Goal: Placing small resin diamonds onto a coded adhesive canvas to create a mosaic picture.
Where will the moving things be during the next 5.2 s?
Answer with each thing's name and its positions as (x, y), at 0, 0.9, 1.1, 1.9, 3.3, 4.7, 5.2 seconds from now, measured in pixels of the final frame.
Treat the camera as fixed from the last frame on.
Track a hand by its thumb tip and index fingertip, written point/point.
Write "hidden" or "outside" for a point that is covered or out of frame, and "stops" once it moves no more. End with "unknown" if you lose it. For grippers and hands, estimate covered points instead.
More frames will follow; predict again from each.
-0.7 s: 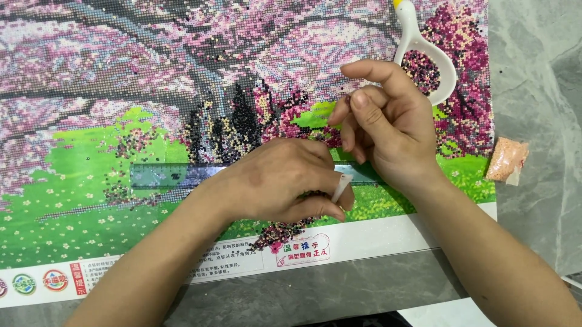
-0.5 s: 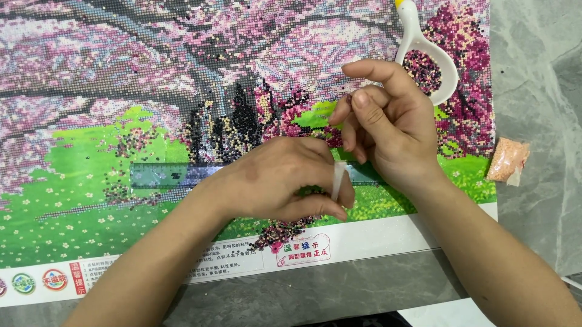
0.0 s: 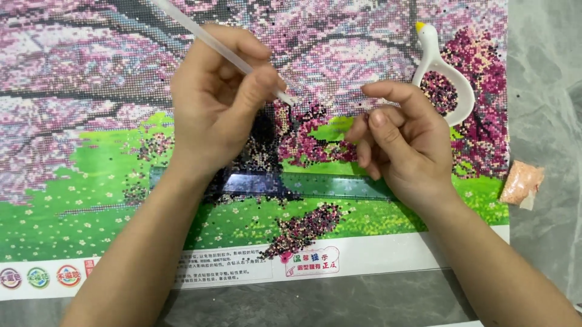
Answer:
translucent white diamond applicator pen: (223, 50) (281, 74) (279, 71) (278, 67) (396, 226) (372, 248) (372, 248)
transparent blue plastic ruler: (277, 184) (277, 184) (277, 184) (277, 184) (277, 184) (238, 150) (248, 132)
left hand: (272, 71)/(261, 55) (311, 99)/(302, 87) (311, 97)/(302, 90) (308, 92)/(297, 88) (363, 232)/(362, 216) (295, 151)/(294, 154) (300, 133)/(302, 122)
right hand: (374, 116)/(366, 94) (371, 116)/(363, 94) (369, 117)/(364, 94) (369, 116)/(364, 95) (429, 94)/(422, 73) (363, 150)/(349, 139) (362, 121)/(333, 102)

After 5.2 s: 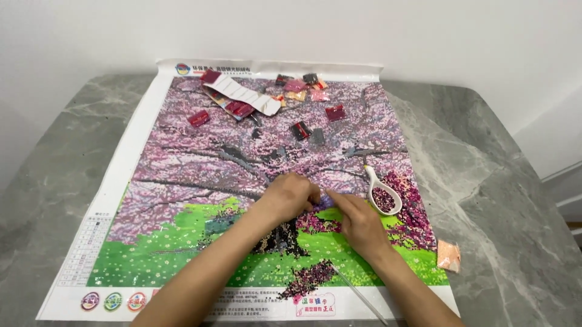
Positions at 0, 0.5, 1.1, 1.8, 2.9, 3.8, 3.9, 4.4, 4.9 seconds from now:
left hand: (310, 213)/(311, 207) (310, 204)/(312, 207) (311, 204)/(308, 214) (301, 206)/(300, 213) (264, 226)/(268, 239) (277, 228)/(276, 246) (280, 227)/(278, 241) (273, 229)/(273, 242) (260, 231)/(267, 243)
right hand: (344, 205)/(328, 193) (344, 207)/(329, 196) (341, 206)/(326, 203) (340, 213)/(324, 205) (340, 245)/(314, 223) (336, 244)/(317, 223) (334, 243)/(317, 224) (340, 248)/(318, 223) (342, 246)/(317, 223)

